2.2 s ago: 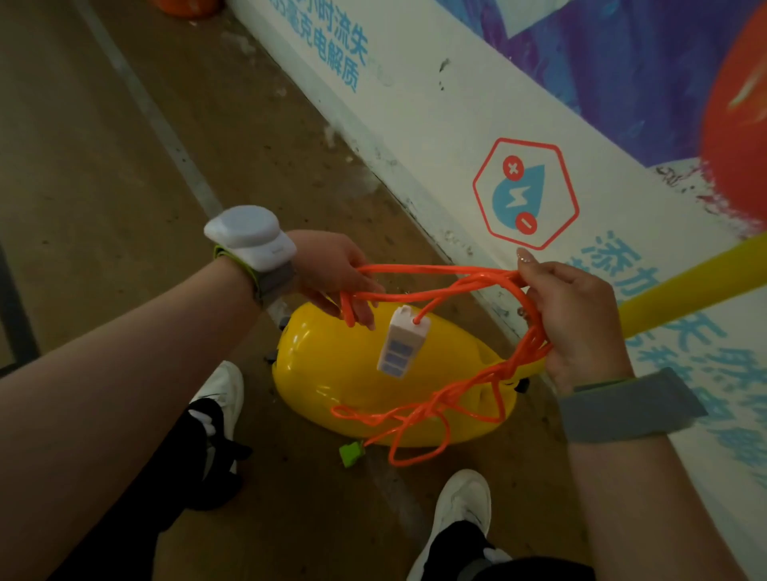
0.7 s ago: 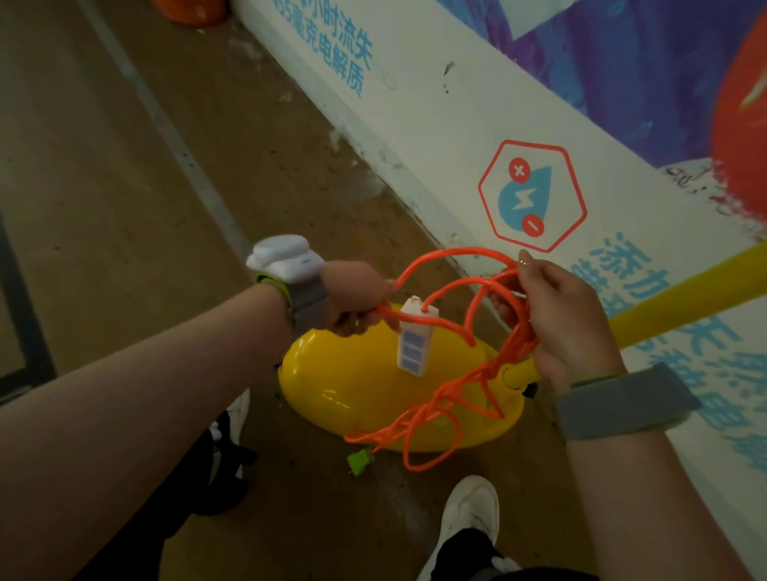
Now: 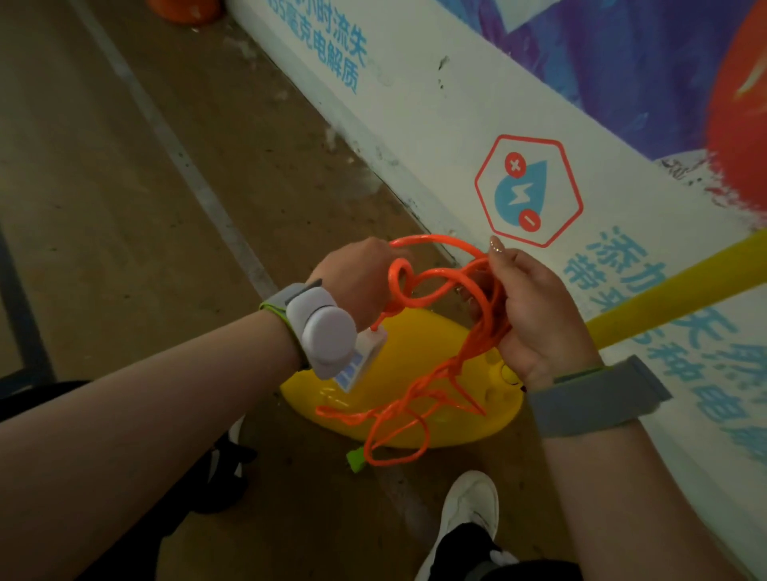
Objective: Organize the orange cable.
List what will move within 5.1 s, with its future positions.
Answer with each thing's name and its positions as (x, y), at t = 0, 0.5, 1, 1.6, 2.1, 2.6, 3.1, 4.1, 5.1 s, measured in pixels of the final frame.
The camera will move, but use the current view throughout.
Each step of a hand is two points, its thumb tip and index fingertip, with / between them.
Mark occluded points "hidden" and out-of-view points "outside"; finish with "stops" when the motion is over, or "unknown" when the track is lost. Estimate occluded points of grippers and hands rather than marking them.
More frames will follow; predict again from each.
orange extension cable with white power strip: (443, 347) (438, 354) (449, 349) (438, 354) (455, 343) (438, 363) (427, 363) (434, 350) (426, 357)
left hand: (397, 287)/(394, 292) (400, 329)/(422, 327) (428, 265)/(416, 275) (444, 246)/(448, 244) (468, 245)/(474, 242) (457, 280)/(462, 279) (478, 283)/(476, 283) (388, 252)/(413, 259) (454, 225)/(474, 254)
right hand: (490, 238)/(475, 265) (475, 243)/(464, 274) (468, 263)/(467, 279) (427, 288)/(428, 301) (459, 259)/(468, 270) (450, 280)/(446, 267) (417, 290)/(432, 305) (445, 275)/(457, 283) (499, 272)/(512, 289)

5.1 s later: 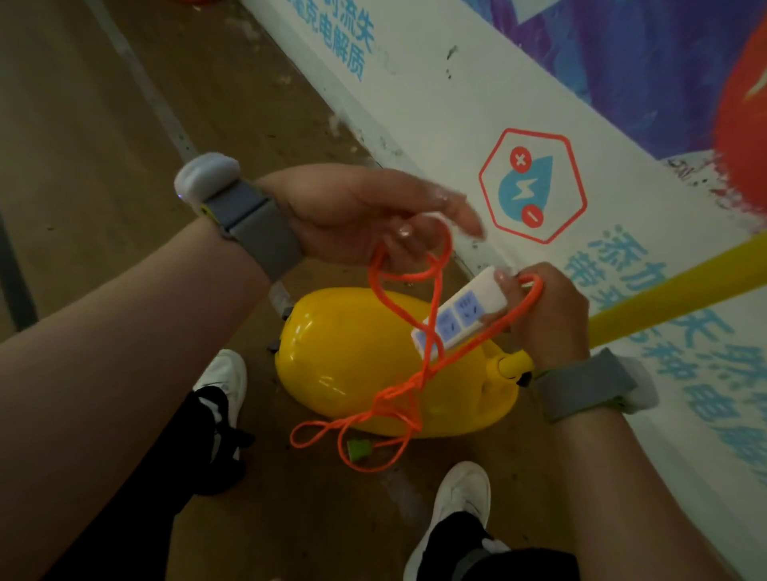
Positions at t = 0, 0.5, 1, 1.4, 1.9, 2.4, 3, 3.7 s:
orange extension cable with white power strip: (429, 347) (385, 337) (436, 335) (405, 348) (408, 345) (409, 343) (399, 364) (417, 366)
left hand: (466, 216)/(483, 246) (460, 110)/(506, 107) (454, 189)/(410, 159) (480, 303)/(447, 276) (470, 252)/(444, 254) (470, 221)/(502, 249) (467, 211)/(504, 220) (446, 190)/(486, 215)
right hand: (503, 266)/(515, 283) (386, 345)/(389, 308) (445, 297)/(415, 315) (474, 261)/(441, 260) (502, 277)/(484, 288) (447, 332)/(443, 346) (417, 332)/(424, 335) (462, 342)/(461, 330)

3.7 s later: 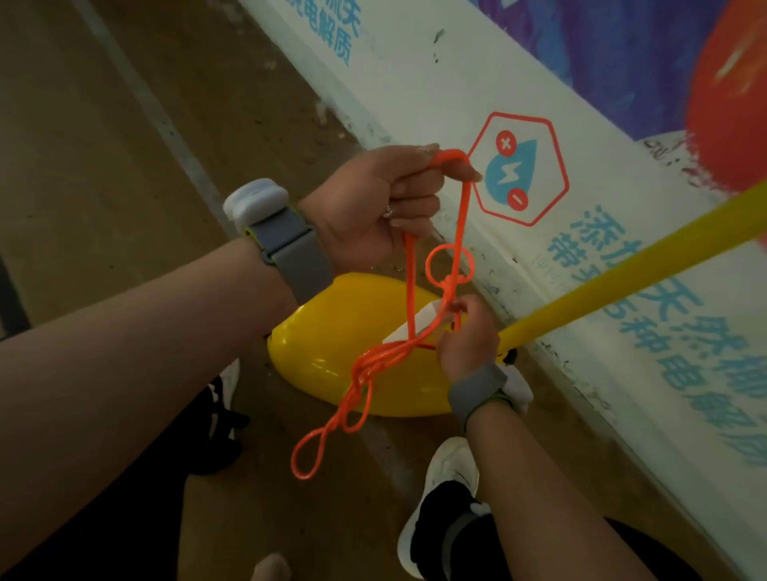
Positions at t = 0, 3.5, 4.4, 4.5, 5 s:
orange extension cable with white power strip: (410, 335) (326, 447) (368, 442) (358, 458) (347, 458)
left hand: (437, 160)/(475, 182) (340, 270)/(389, 284) (381, 315)/(425, 324) (401, 331)/(446, 329) (319, 265)/(346, 263)
right hand: (453, 316)/(451, 305) (342, 473)/(361, 474) (414, 433)/(400, 433) (377, 444)/(374, 435) (370, 481)/(372, 465)

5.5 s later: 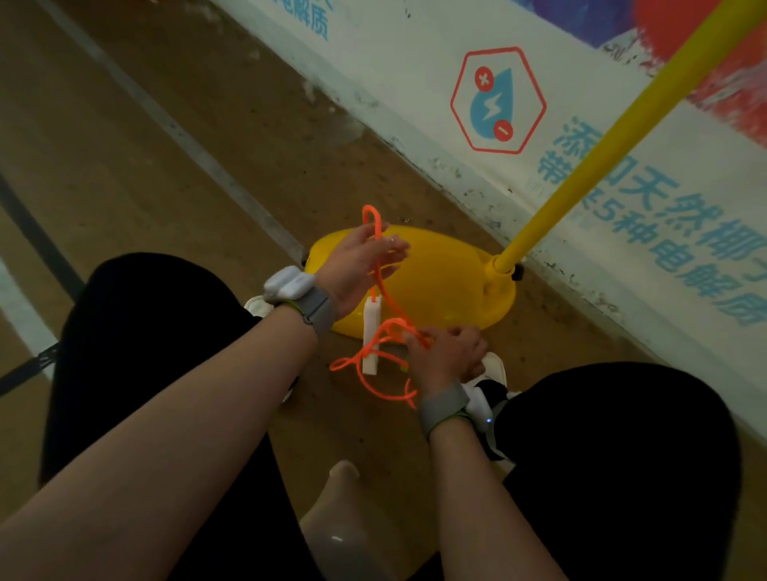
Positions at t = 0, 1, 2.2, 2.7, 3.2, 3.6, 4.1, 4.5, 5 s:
orange extension cable with white power strip: (381, 329) (390, 347) (379, 355) (365, 371) (364, 363) (387, 361) (382, 370) stops
left hand: (400, 241)/(398, 229) (374, 275)/(378, 298) (373, 289)/(379, 308) (367, 288)/(366, 304) (354, 300)/(357, 313) (394, 327)/(394, 335) (398, 346)/(401, 346) (399, 331)/(396, 340) (399, 316)/(394, 334)
right hand: (408, 331)/(416, 337) (440, 306)/(431, 321) (426, 316)/(417, 335) (395, 334)/(385, 329) (403, 327)/(403, 324) (420, 308)/(413, 303) (405, 301)/(401, 319) (408, 298)/(391, 309) (422, 298)/(399, 311)

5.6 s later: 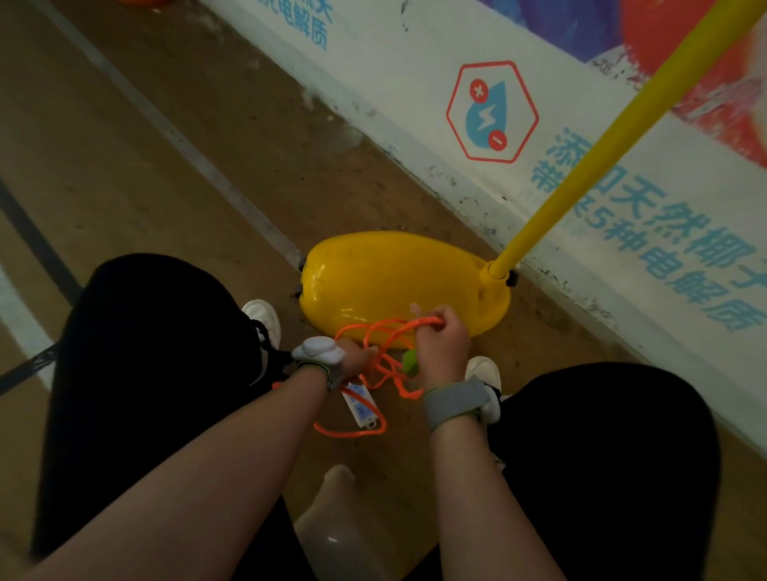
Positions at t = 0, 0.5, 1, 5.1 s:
orange extension cable with white power strip: (378, 371) (374, 362) (381, 357) (395, 349)
left hand: (375, 348)/(368, 368) (365, 309)/(367, 302) (383, 315)/(383, 297) (324, 344)/(334, 363)
right hand: (414, 304)/(425, 324) (397, 358)/(401, 370) (380, 330)/(373, 347) (346, 343)/(339, 356)

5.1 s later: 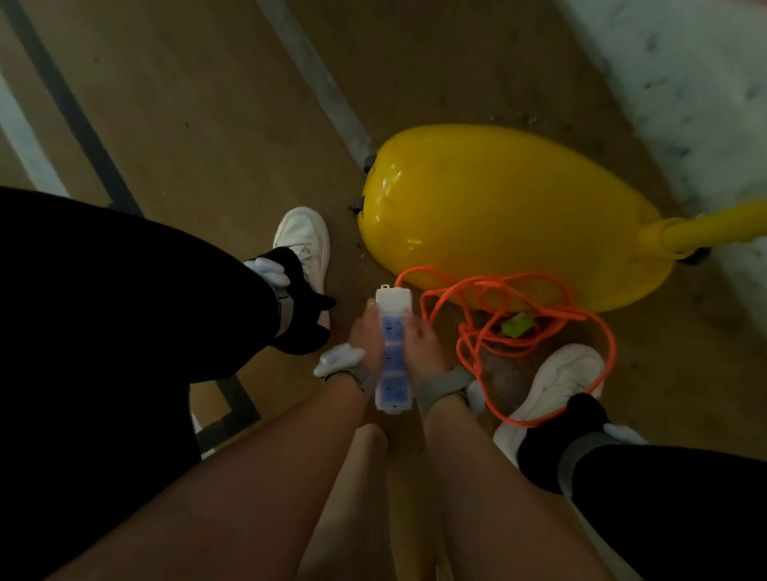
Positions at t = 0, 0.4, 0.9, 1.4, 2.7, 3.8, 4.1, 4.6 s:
orange extension cable with white power strip: (473, 329) (480, 364) (434, 442) (566, 276) (559, 266) (575, 213) (604, 234) (481, 138)
left hand: (377, 301)/(387, 321) (461, 297)/(431, 283) (659, 126)/(702, 205) outside outside unknown
right hand: (406, 309)/(394, 319) (431, 320)/(396, 349) (491, 329)/(500, 281) (724, 42)/(711, 50) outside outside outside (525, 86)/(507, 179)

